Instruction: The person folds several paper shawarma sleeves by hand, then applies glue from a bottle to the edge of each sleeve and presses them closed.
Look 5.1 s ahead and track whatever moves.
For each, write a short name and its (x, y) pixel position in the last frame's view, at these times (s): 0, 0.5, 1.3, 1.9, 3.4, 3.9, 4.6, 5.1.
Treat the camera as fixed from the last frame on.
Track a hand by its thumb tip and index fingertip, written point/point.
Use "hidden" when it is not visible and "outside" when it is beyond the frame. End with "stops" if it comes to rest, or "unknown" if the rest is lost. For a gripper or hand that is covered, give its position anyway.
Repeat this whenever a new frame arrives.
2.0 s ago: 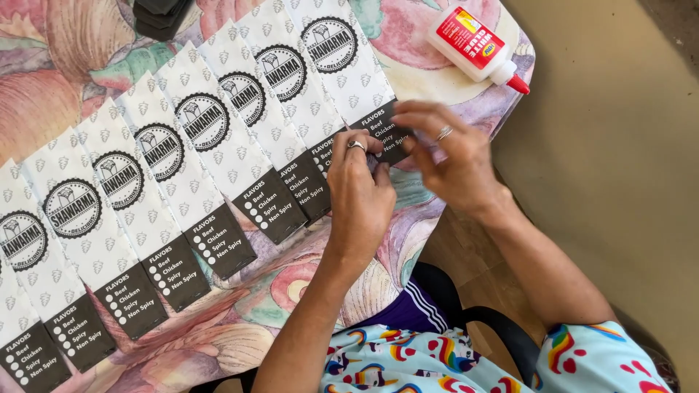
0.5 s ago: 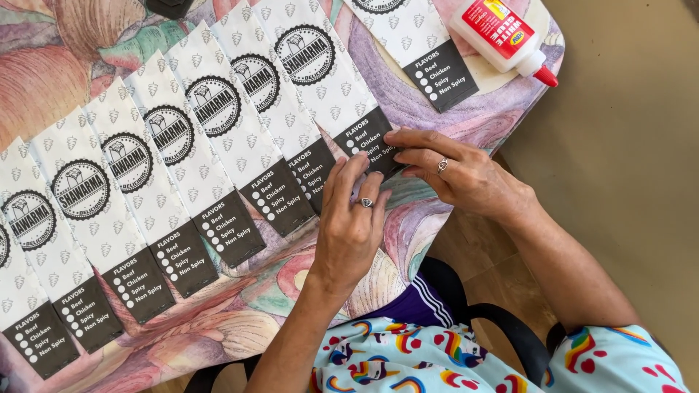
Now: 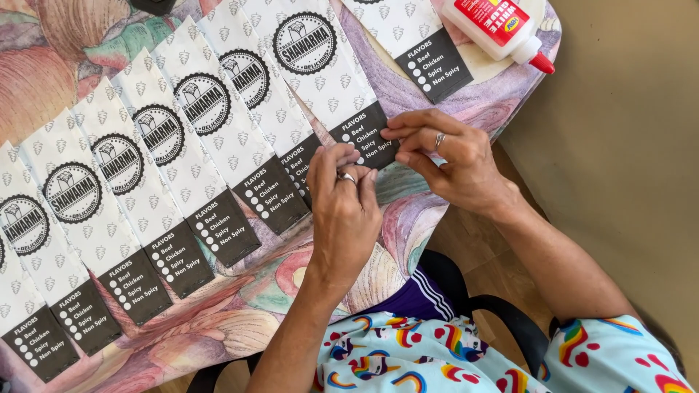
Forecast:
white and black paper shawarma sleeve: (321, 73) (322, 75) (316, 79) (341, 64) stops
white and black paper shawarma sleeve: (266, 108) (266, 108) (263, 113) (279, 106) (295, 89) (302, 86) (322, 66) (322, 66)
white and black paper shawarma sleeve: (225, 134) (225, 134) (225, 134) (225, 134) (225, 134) (221, 134) (257, 104) (267, 105)
left hand: (374, 167)/(368, 178) (370, 175)/(359, 173) (372, 186)/(344, 165) (361, 196)/(351, 176) (359, 174)/(339, 169) (339, 200)/(296, 175) (328, 213)/(320, 194) (327, 210)/(326, 206)
right hand: (391, 153)/(398, 154) (379, 156)/(396, 142) (383, 154)/(359, 142) (371, 182)/(359, 171) (361, 165)/(361, 145) (364, 166)/(339, 160) (335, 196)/(324, 187) (343, 188)/(343, 187)

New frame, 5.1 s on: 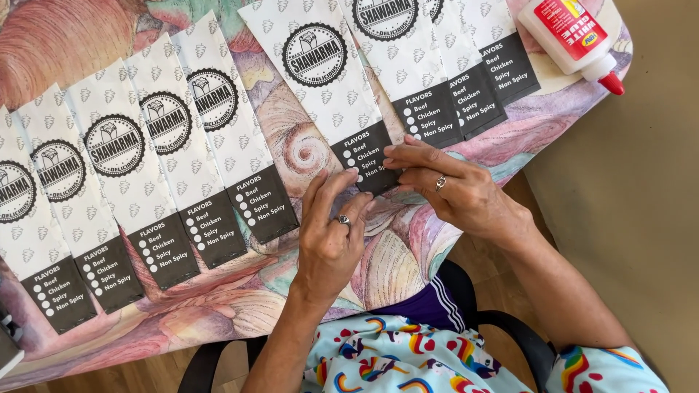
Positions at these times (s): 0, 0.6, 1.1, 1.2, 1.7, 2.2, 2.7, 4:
left hand: (370, 201)/(370, 198) (373, 202)/(369, 199) (370, 194)/(367, 199) (371, 193)/(368, 197) (369, 205)/(372, 203) (368, 195)/(367, 199) (369, 187)/(363, 197) (387, 245)/(392, 242)
right hand: (395, 181)/(394, 180) (397, 189)/(400, 186) (396, 182)/(401, 185) (395, 183)/(400, 185) (395, 182)/(391, 183) (396, 177)/(395, 177) (393, 172)/(398, 181) (412, 200)/(423, 185)

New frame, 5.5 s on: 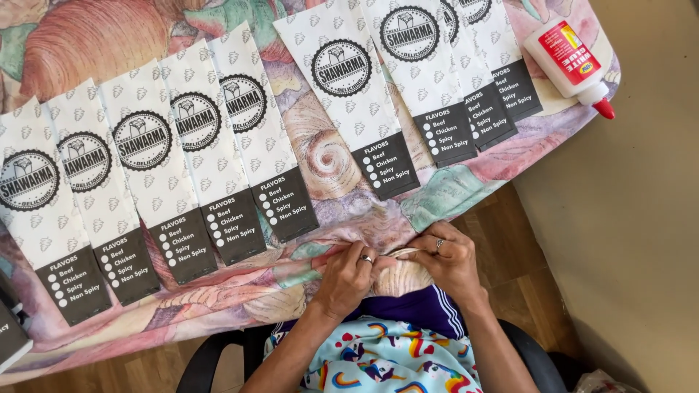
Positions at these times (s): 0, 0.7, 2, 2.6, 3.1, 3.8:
white and black paper shawarma sleeve: (256, 136) (256, 136) (256, 136) (296, 110) stops
left hand: (393, 257)/(373, 260) (407, 285)/(385, 270) (367, 198)/(380, 171) (358, 210)/(334, 169) (328, 220)/(328, 211) (326, 206)/(312, 203)
right hand: (403, 251)/(410, 249) (447, 201)/(443, 192) (410, 170)/(384, 164) (385, 175)/(370, 159) (356, 208)/(354, 206) (346, 192)/(344, 179)

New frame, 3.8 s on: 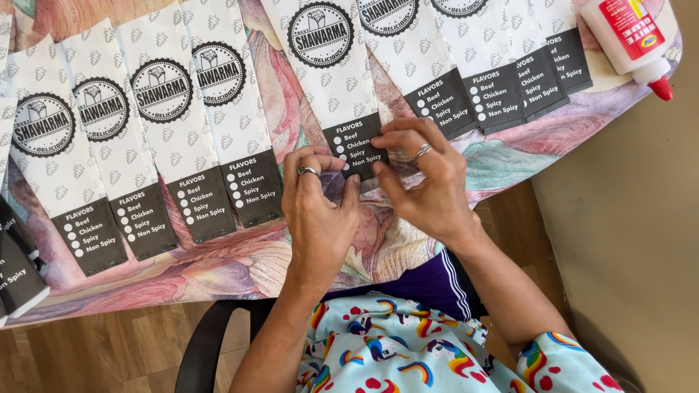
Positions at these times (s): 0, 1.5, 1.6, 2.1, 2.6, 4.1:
white and black paper shawarma sleeve: (332, 71) (407, 36) stops
white and black paper shawarma sleeve: (233, 112) (307, 84) (307, 84) (308, 81) (308, 80) (349, 46)
white and black paper shawarma sleeve: (178, 130) (178, 130) (178, 130) (178, 130) (178, 130) (277, 80)
left hand: (353, 176)/(340, 172) (341, 212)/(324, 173) (337, 210)/(335, 183) (330, 196)/(331, 192) (328, 182)/(314, 193) (330, 206)/(281, 155)
right hand: (376, 163)/(377, 148) (360, 197)/(347, 180) (361, 194)/(346, 185) (360, 189)/(360, 193) (354, 177)/(362, 173) (379, 157)/(366, 141)

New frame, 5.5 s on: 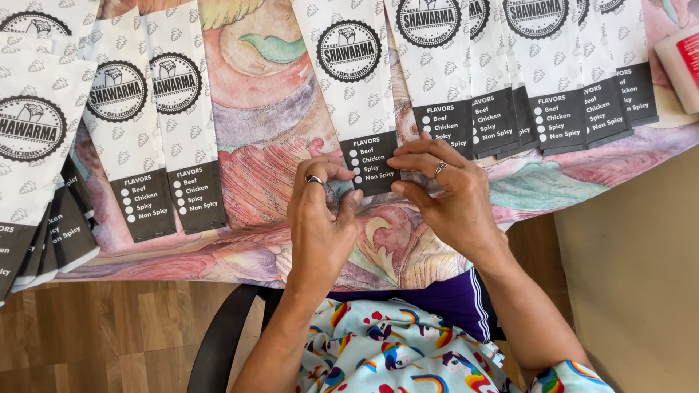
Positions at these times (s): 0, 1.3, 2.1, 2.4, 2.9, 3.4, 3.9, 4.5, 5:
white and black paper shawarma sleeve: (356, 86) (387, 74) (456, 49) stops
white and black paper shawarma sleeve: (186, 120) (316, 88) (320, 91) (318, 91) (318, 94) (335, 88) (405, 64) stops
white and black paper shawarma sleeve: (129, 129) (129, 129) (129, 129) (129, 129) (129, 129) (130, 121) (331, 89) (315, 93) (314, 92)
left hand: (355, 191)/(347, 178) (327, 213)/(321, 177) (327, 199)/(323, 206) (330, 196)/(321, 202) (348, 189)/(314, 171) (217, 170)/(165, 157) (343, 221)/(305, 168) (324, 212)/(325, 205) (321, 198)/(315, 204)
right hand: (393, 180)/(389, 166) (435, 164)/(402, 159) (357, 193)/(362, 199) (359, 188)/(362, 189) (360, 191)/(353, 180) (375, 188)/(354, 180) (356, 206)/(355, 186) (351, 204)/(348, 200) (350, 188)/(358, 195)

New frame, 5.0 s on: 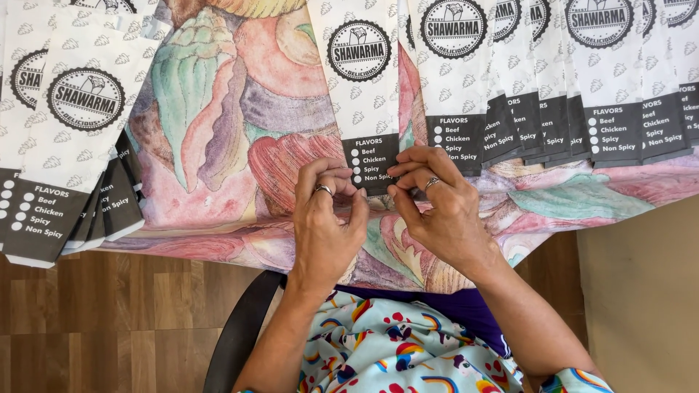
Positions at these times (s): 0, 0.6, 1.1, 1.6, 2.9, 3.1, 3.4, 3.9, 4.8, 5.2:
white and black paper shawarma sleeve: (364, 86) (381, 82) (378, 89) (397, 88) (461, 16) (437, 71) (452, 100) (475, 90) (491, 77) (495, 79)
left hand: (360, 192)/(354, 197) (364, 184)/(348, 168) (359, 187)/(340, 160) (440, 160)/(379, 115) (381, 58)/(320, 28) (375, 73)/(294, 6) (385, 89)/(327, 8) (378, 79)/(325, 10) (416, 78)/outside (423, 82)/outside
right hand: (391, 184)/(399, 192) (389, 184)/(402, 173) (415, 182)/(401, 178) (636, 107)/(671, 89) (530, 24)/outside (472, 75)/(468, 43) (477, 128)/(499, 69) (524, 77)/(495, 7) (644, 69)/(690, 44) outside/(658, 27)

